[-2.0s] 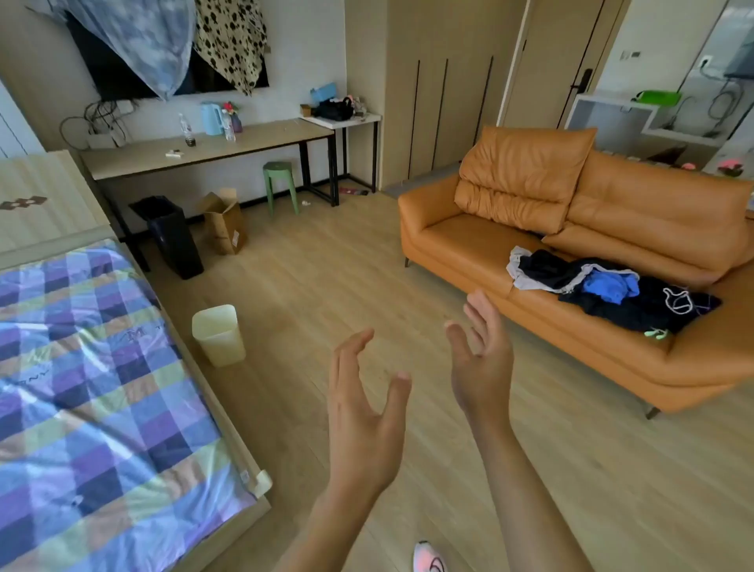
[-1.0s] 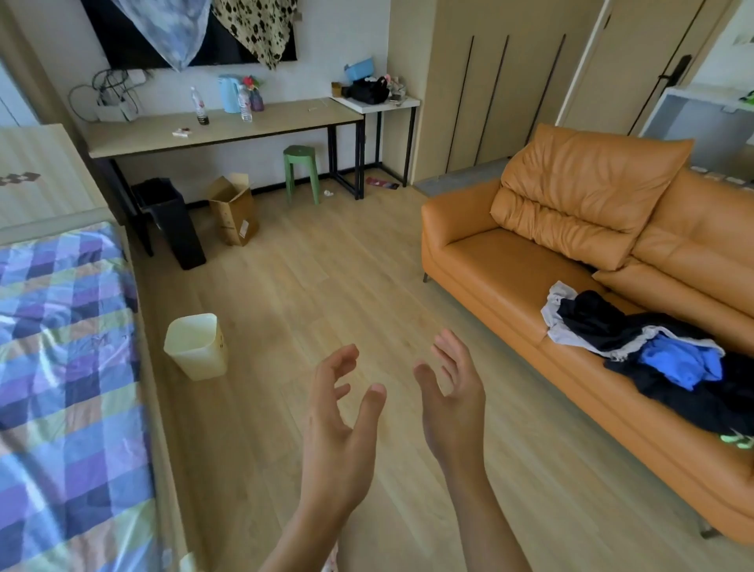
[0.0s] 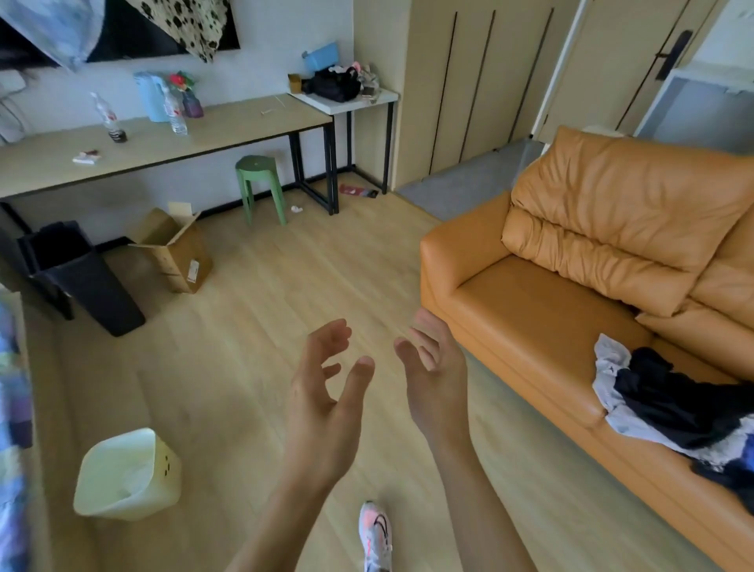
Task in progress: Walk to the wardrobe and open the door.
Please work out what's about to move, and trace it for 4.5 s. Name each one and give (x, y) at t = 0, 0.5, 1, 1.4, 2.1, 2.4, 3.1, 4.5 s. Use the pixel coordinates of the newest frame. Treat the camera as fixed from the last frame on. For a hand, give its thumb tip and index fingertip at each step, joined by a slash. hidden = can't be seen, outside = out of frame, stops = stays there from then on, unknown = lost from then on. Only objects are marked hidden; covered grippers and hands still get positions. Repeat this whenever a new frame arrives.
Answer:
left hand: (363, 357)/(350, 323) (298, 174)/(290, 163) (296, 93)/(297, 88) (330, 85)/(332, 83) (387, 53)/(389, 53) (410, 33)/(412, 33) (467, 41)/(469, 39) (515, 23)/(515, 20)
right hand: (400, 337)/(416, 307) (333, 190)/(340, 170) (321, 126)/(329, 114) (348, 110)/(355, 104) (400, 75)/(405, 70) (427, 61)/(433, 59) (482, 50)/(486, 47) (526, 27)/(527, 23)

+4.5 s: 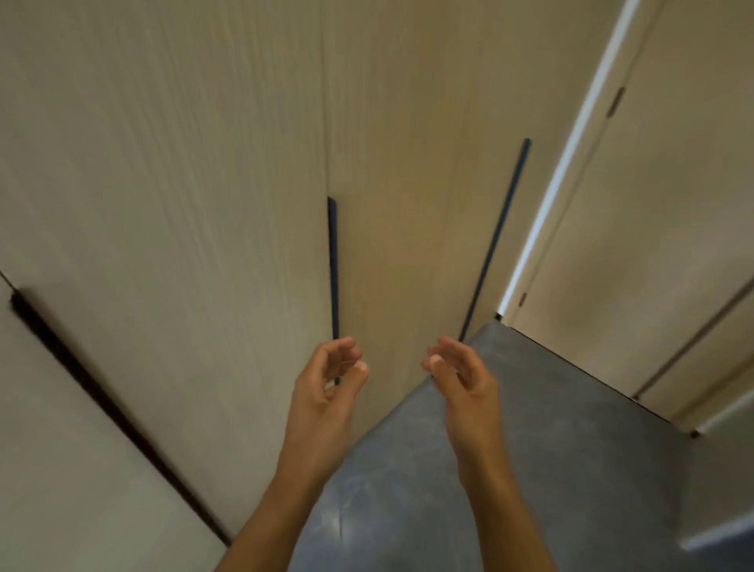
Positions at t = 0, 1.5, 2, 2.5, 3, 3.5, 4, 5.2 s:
wooden wardrobe door with black handle: (395, 200) (498, 157) (646, 137) (635, 145) (642, 143) (642, 141) (644, 140) (623, 121)
plain wooden wardrobe door: (212, 236) (212, 236) (212, 236) (212, 236) hidden hidden hidden (200, 120)
left hand: (358, 363)/(358, 342) (438, 205)/(412, 188) (594, 201)/(571, 158) (651, 198)/(644, 162) (641, 202)/(652, 167) (640, 197)/(651, 164) (627, 204)/(640, 169) (334, 166)/(321, 132)
right hand: (430, 360)/(433, 341) (388, 236)/(396, 234) (533, 239)/(545, 253) (607, 231)/(609, 225) (599, 223)/(636, 209) (579, 249)/(620, 222) (561, 248)/(600, 218) (387, 251)/(395, 209)

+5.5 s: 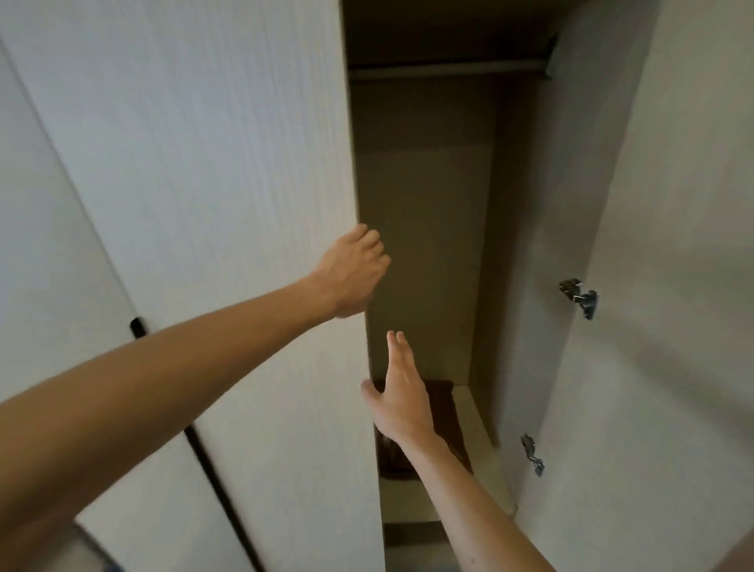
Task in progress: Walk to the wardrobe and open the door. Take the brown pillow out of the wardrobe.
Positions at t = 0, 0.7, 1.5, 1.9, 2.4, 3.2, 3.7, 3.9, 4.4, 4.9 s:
plain wooden wardrobe door: (242, 259) (158, 387) outside outside (229, 564) stops
brown leather pillow: (430, 425) (430, 425) (430, 425) (430, 425) (430, 425) (430, 425) (430, 425) (430, 425) (388, 442) (389, 472)
left hand: (374, 283)/(370, 260) (170, 382)/(191, 371) outside outside outside (367, 387)/(343, 355) (407, 456)/(387, 428) (416, 475)/(400, 447) (421, 491)/(404, 464) (416, 506)/(395, 477)
right hand: (359, 376)/(390, 326) (195, 513)/(192, 466) outside outside (86, 487)/(79, 416) (386, 402)/(398, 368) (434, 460)/(448, 436) (448, 471)/(462, 449) (448, 482)/(459, 464) (403, 534)/(405, 524)

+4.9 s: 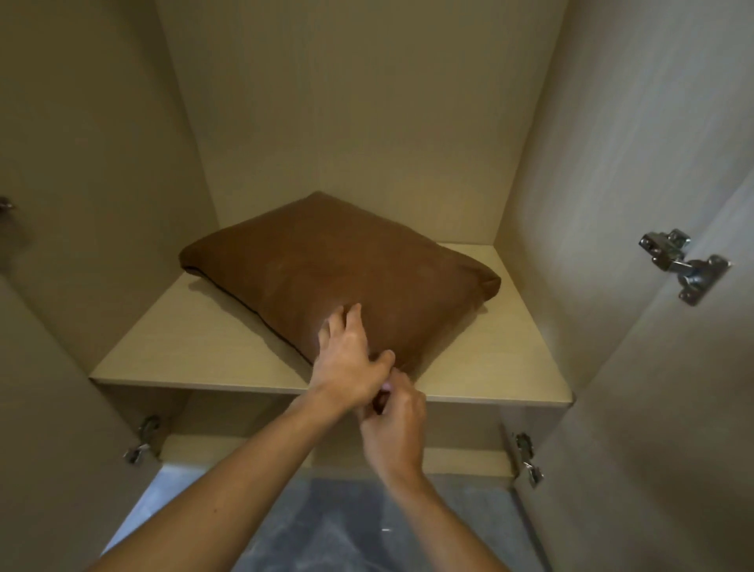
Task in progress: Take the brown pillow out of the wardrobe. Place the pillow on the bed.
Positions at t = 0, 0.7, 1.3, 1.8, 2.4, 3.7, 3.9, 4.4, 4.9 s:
brown leather pillow: (342, 283) (339, 297) (336, 342) (343, 366) (345, 371) hidden hidden hidden hidden
left hand: (388, 351)/(353, 299) (297, 389)/(319, 333) (265, 341)/(242, 299) (282, 340)/(233, 322) (278, 341)/(257, 330) unknown
right hand: (354, 401)/(362, 383) (423, 326)/(432, 300) (386, 310)/(427, 285) (390, 325)/(441, 321) (365, 330)/(419, 318) unknown

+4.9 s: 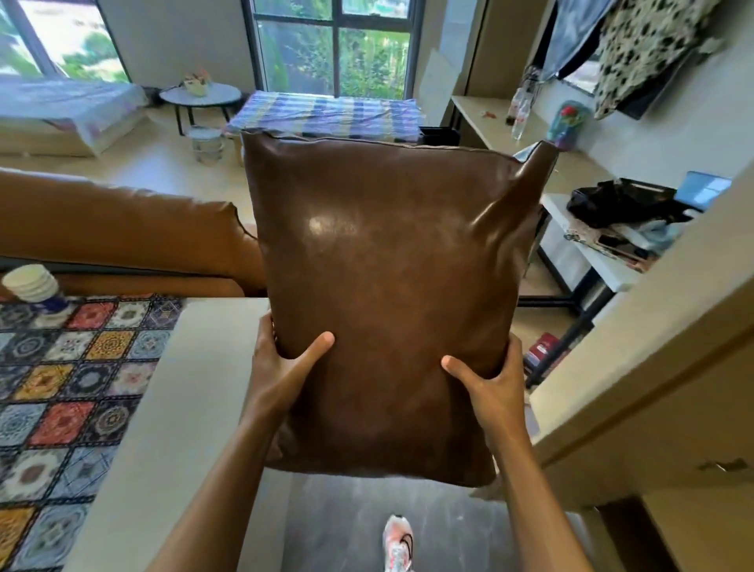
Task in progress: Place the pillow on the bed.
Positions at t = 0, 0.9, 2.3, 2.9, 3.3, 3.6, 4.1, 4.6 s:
brown leather pillow: (389, 307) (394, 148) (334, 56) (273, 39) (221, 22) (182, 22) (122, 12) (47, 10)
left hand: (329, 331)/(286, 303) (367, 154)/(339, 155) (322, 59)/(309, 64) (264, 42)/(250, 47) (216, 24)/(201, 30) (174, 27)/(164, 28) (112, 10)/(100, 16) (37, 7)/(22, 13)
right hand: (443, 348)/(496, 323) (427, 163)/(447, 158) (353, 59)/(358, 58) (291, 41)/(294, 40) (239, 27)/(241, 27) (200, 23)/(200, 22) (140, 14)/(142, 15) (64, 10)/(65, 11)

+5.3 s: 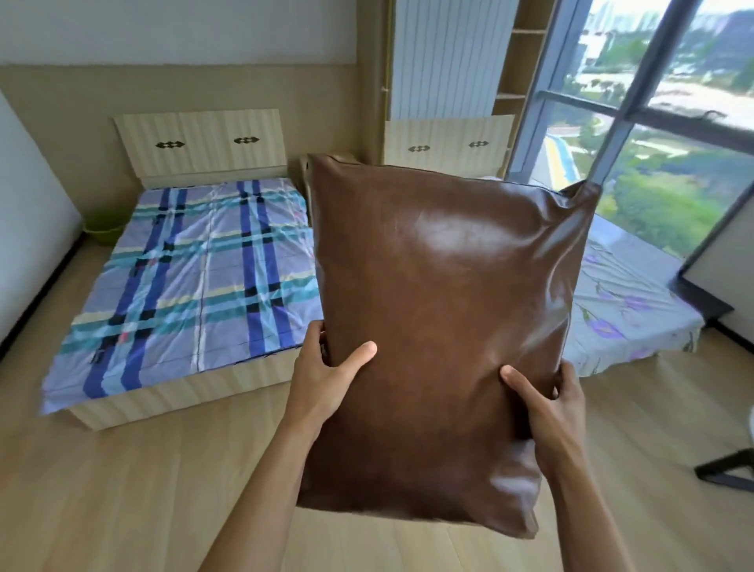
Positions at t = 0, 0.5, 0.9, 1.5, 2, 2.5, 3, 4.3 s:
brown leather pillow: (436, 342) (428, 213) (420, 168) (428, 138) (416, 120) (425, 116) (438, 123) (440, 176)
left hand: (374, 340)/(350, 320) (393, 210)/(379, 206) (392, 169)/(383, 168) (408, 131)/(401, 134) (400, 113)/(394, 116) (413, 109)/(410, 110) (431, 113)/(428, 116) (442, 168)/(443, 163)
right hand: (503, 372)/(526, 358) (467, 217)/(481, 215) (447, 173)/(459, 173) (447, 142)/(456, 144) (432, 124)/(439, 128) (435, 123)/(442, 127) (448, 124)/(454, 132) (448, 175)/(460, 183)

